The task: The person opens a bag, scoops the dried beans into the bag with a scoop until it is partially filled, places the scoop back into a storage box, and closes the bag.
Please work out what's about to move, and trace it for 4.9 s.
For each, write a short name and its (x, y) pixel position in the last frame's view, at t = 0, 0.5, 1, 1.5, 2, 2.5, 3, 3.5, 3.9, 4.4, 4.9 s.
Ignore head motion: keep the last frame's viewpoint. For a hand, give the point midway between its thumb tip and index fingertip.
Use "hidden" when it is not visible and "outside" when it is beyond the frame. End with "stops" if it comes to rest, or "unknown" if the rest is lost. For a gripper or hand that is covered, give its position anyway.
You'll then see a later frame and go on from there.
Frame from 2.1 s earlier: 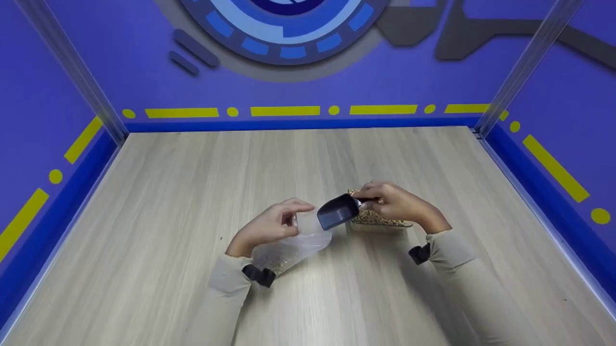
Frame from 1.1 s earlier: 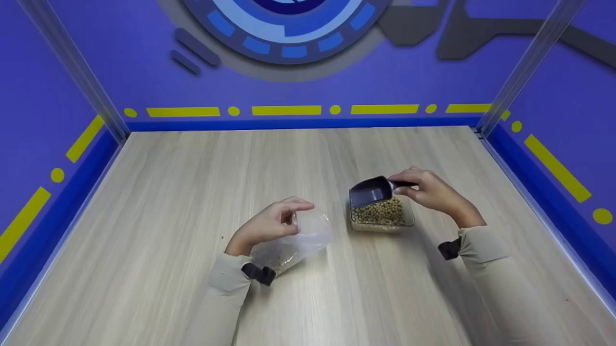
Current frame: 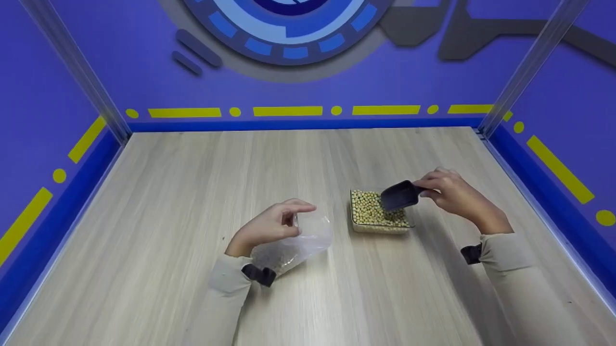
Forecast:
right hand: (419, 194) (424, 193) (425, 191) (424, 190) (421, 191) (411, 194) (409, 196) (408, 197) stops

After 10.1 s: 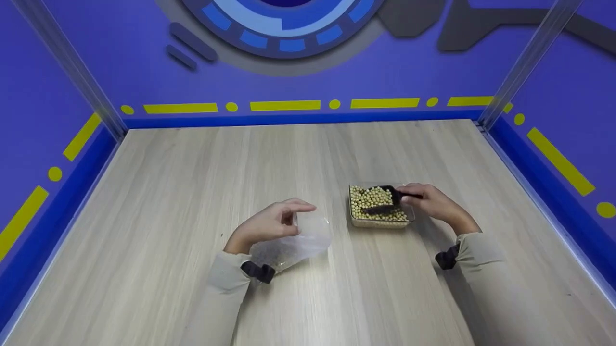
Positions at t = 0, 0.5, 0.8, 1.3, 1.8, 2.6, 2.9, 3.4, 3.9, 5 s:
black plastic scoop: (382, 199) (381, 197) (382, 196) (385, 193) (380, 190) (357, 198) (348, 203) (340, 210) (336, 212) (335, 212)
right hand: (401, 197) (402, 198) (402, 197) (404, 195) (400, 192) (377, 199) (369, 203) (361, 209) stops

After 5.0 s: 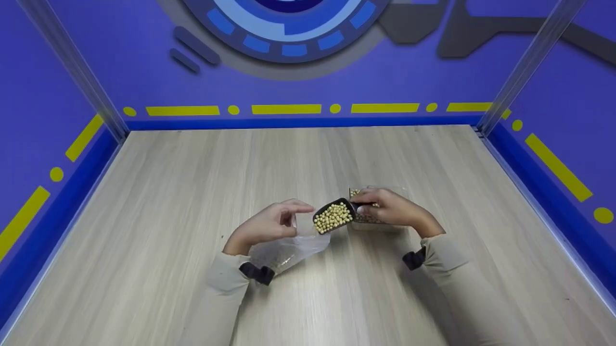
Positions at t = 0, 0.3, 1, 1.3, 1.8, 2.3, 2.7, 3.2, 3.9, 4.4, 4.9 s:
black plastic scoop: (335, 215) (335, 215) (335, 216) (335, 215) (334, 215) (334, 215) (335, 215) (335, 215) (337, 213) (347, 205) (364, 197)
right hand: (356, 210) (356, 210) (356, 210) (356, 210) (355, 210) (355, 210) (356, 210) (356, 211) (358, 209) (369, 201) (386, 195)

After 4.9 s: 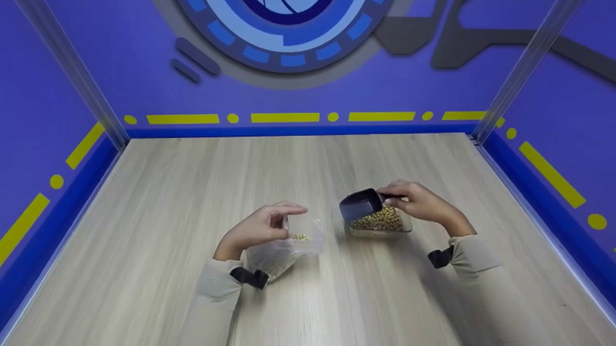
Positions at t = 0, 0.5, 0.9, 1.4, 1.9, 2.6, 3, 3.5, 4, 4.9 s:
black plastic scoop: (362, 204) (385, 199) (397, 196) (401, 200) (404, 205) (403, 207) (400, 210) (398, 212) (395, 212) (388, 210)
right hand: (384, 202) (405, 196) (415, 193) (417, 194) (418, 200) (415, 201) (412, 205) (410, 208) (407, 206) (402, 205)

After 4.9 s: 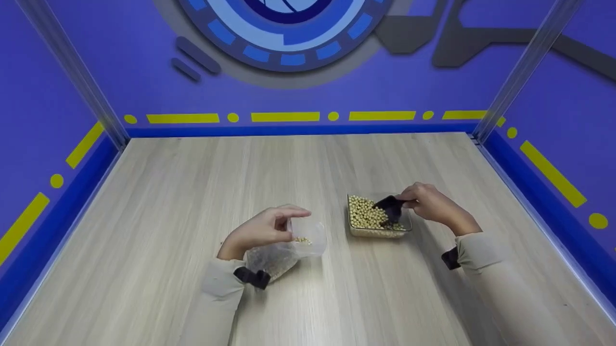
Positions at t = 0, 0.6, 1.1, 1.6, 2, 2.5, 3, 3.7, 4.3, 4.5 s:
black plastic scoop: (389, 210) (389, 210) (386, 210) (383, 210) (381, 211) (378, 211) stops
right hand: (403, 205) (403, 206) (400, 207) (395, 210) (391, 211) (387, 213) (389, 211) stops

